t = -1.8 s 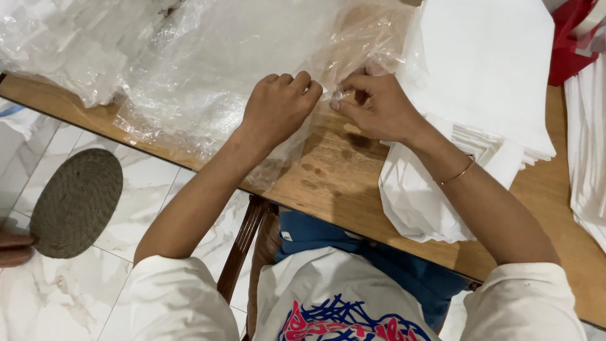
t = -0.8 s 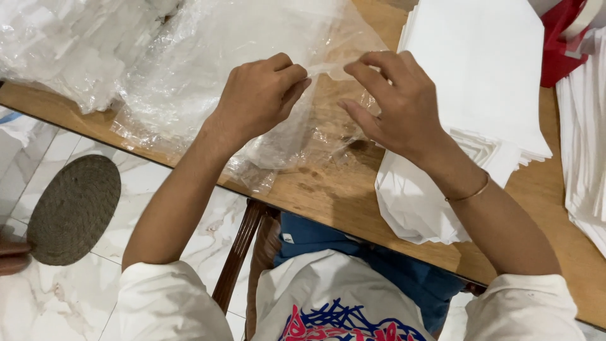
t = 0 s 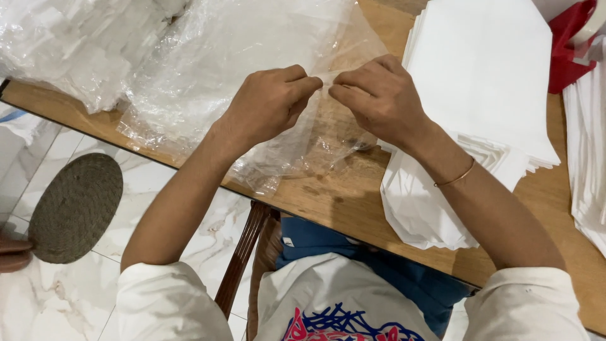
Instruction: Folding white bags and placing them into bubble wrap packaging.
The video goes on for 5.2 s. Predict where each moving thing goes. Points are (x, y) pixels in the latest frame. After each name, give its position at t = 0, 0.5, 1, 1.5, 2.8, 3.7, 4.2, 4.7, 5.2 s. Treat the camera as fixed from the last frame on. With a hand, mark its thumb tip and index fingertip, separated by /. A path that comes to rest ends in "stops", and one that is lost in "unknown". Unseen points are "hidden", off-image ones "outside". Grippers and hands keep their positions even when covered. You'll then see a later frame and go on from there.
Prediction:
clear plastic packaging bag: (294, 62) (303, 58) (309, 58) (313, 54) (289, 76) (264, 71) (260, 70) (263, 70) (267, 66)
left hand: (302, 89)/(316, 85) (307, 85)/(331, 89) (308, 98)/(330, 99) (325, 99)/(341, 87) (277, 157)/(243, 88) (259, 131)/(252, 123) (248, 127)/(253, 127) (251, 129)/(251, 114) (263, 123)/(255, 115)
right hand: (336, 83)/(333, 90) (345, 85)/(341, 91) (364, 83)/(360, 93) (369, 82)/(360, 88) (366, 54)/(367, 64) (270, 104)/(278, 110) (268, 95)/(262, 109) (266, 99)/(264, 107) (267, 102)/(271, 110)

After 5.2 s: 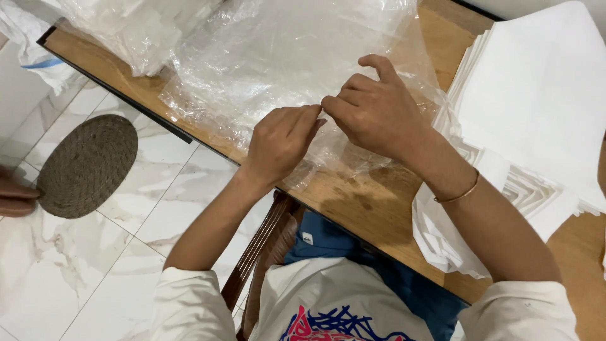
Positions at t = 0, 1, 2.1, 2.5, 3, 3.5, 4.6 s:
clear plastic packaging bag: (341, 62) (349, 70) (394, 72) (398, 71) (402, 67) (402, 67) (392, 66)
left hand: (324, 119)/(317, 109) (290, 106)/(302, 112) (417, 105)/(413, 113) (421, 104)/(415, 111) (455, 118)/(454, 127) (456, 116)/(447, 118) (465, 163)/(455, 145)
right hand: (331, 98)/(333, 107) (403, 148)/(426, 96) (466, 127)/(463, 131) (463, 127)/(460, 131) (466, 121)/(465, 123) (465, 122)/(468, 118) (455, 140)/(463, 128)

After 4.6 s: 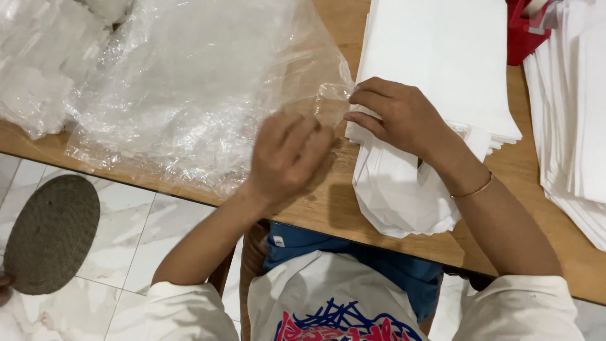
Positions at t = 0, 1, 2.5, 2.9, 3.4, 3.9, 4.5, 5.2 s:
clear plastic packaging bag: (260, 62) (263, 73) (254, 89) (256, 86) stops
left hand: (343, 140)/(329, 125) (342, 118)/(349, 111) (271, 161)/(276, 153) (278, 158)/(277, 151) (276, 155)/(284, 145) (275, 164)/(282, 145) (236, 168)/(241, 146) (229, 158)/(229, 146)
right hand: (347, 116)/(352, 101) (360, 122)/(353, 106) (295, 148)/(292, 145) (288, 141)/(294, 142) (288, 143)/(293, 139) (292, 147)/(290, 139) (309, 118)/(300, 113) (268, 136)/(266, 133)

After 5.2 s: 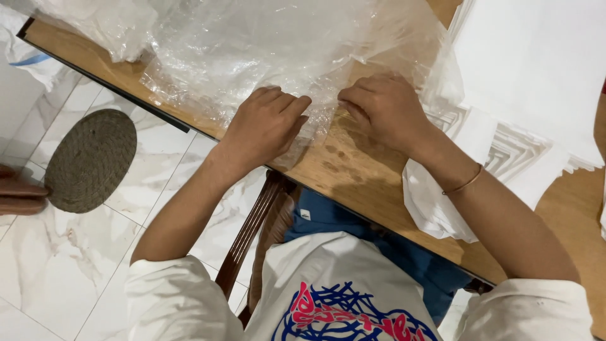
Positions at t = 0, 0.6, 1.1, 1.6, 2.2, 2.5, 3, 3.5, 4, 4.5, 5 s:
clear plastic packaging bag: (350, 45) (332, 36) (317, 39) (304, 5) (301, 5) (304, 16) (306, 31) (308, 33) (310, 26) stops
left hand: (304, 115)/(306, 103) (310, 130)/(308, 125) (316, 86)/(319, 81) (318, 100)/(328, 98) (316, 92)/(321, 92) (300, 93)/(309, 92) (250, 104)/(271, 81) (248, 87)/(264, 92) (250, 95)/(262, 99) (242, 92)/(255, 94) (242, 88)/(250, 91)
right hand: (345, 103)/(343, 100) (352, 135)/(345, 125) (313, 84)/(313, 51) outside outside outside outside (313, 12)/(334, 7) outside outside outside

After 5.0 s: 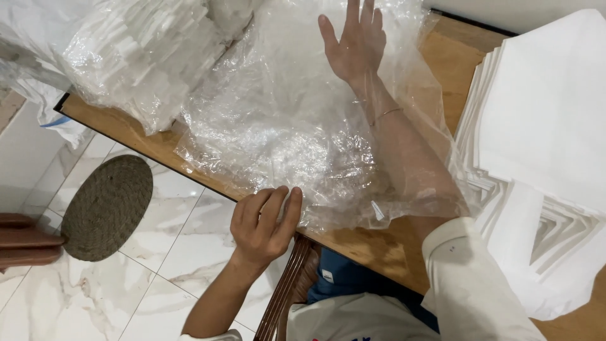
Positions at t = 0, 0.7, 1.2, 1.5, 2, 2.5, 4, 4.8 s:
clear plastic packaging bag: (341, 106) (331, 107) (332, 109) (363, 119) (378, 126) stops
bunch of white fabric bags: (549, 109) (549, 109) (549, 109) (549, 109) (535, 108) (525, 121) (538, 160) (605, 157)
left hand: (290, 186)/(298, 191) (304, 179)/(302, 177) (319, 183)/(315, 171) (360, 223)/(367, 184) (604, 239)/(593, 185) (532, 217)/(562, 187) outside outside
right hand: (321, 21)/outside (307, 80)/(324, 55) (302, 121)/(309, 94) (422, 287)/(402, 244) outside outside outside outside

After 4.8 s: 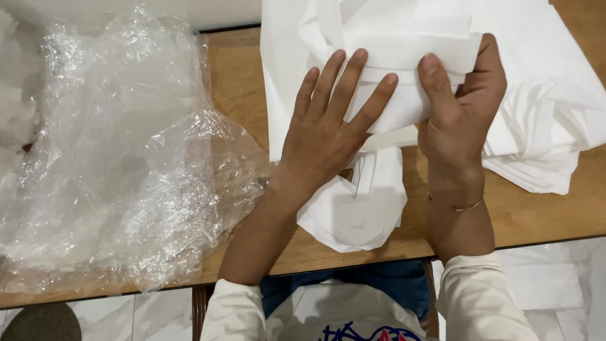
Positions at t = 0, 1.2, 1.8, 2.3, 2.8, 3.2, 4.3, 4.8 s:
clear plastic packaging bag: (147, 161) (147, 161) (147, 161) (147, 161) (147, 161) (147, 161) (147, 161) (145, 175)
bunch of white fabric bags: (383, 81) (353, 98) (359, 110) (384, 92) (372, 86) (356, 94) (342, 109) (357, 118)
left hand: (364, 110)/(391, 81) (357, 115)/(342, 56) (358, 98)/(355, 93) (306, 96)/(289, 84) (282, 89)/(287, 92) (275, 99)/(304, 99) (283, 90)/(298, 104) (240, 263)/(225, 217)
right hand: (426, 54)/(443, 55) (428, 103)/(427, 73) (404, 104)/(404, 99) (493, 74)/(521, 63) (462, 66)/(505, 28) (399, 85)/(403, 72) (362, 129)/(353, 101) (353, 139)/(341, 103)

